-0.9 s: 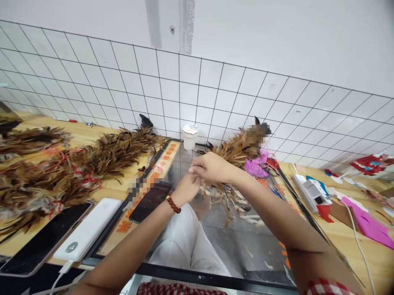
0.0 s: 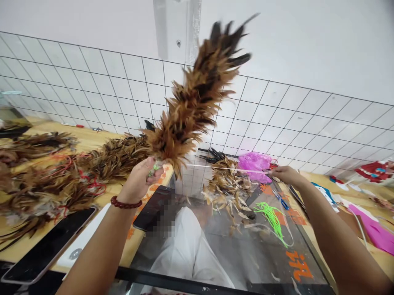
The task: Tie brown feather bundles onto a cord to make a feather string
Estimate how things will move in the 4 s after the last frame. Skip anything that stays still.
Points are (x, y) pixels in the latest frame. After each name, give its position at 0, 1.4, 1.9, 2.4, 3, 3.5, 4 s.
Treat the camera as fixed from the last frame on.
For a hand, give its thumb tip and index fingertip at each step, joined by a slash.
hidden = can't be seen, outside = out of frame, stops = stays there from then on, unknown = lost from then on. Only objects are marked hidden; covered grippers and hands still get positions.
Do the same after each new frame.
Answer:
brown feather duster with black tip: (194, 98) (233, 140) (207, 117) (175, 89) (185, 82) (200, 122) (176, 149)
white binding cord: (215, 168) (190, 170) (205, 160) (207, 167) (210, 183) (214, 204) (210, 227)
left hand: (157, 161)/(159, 168) (184, 173)/(182, 178) unknown
right hand: (267, 173)/(271, 178) (200, 164)/(200, 167) (265, 149)/(264, 152) (257, 170)/(258, 174) (188, 202)/(187, 177) (231, 205)/(229, 208) (225, 230)/(223, 233)

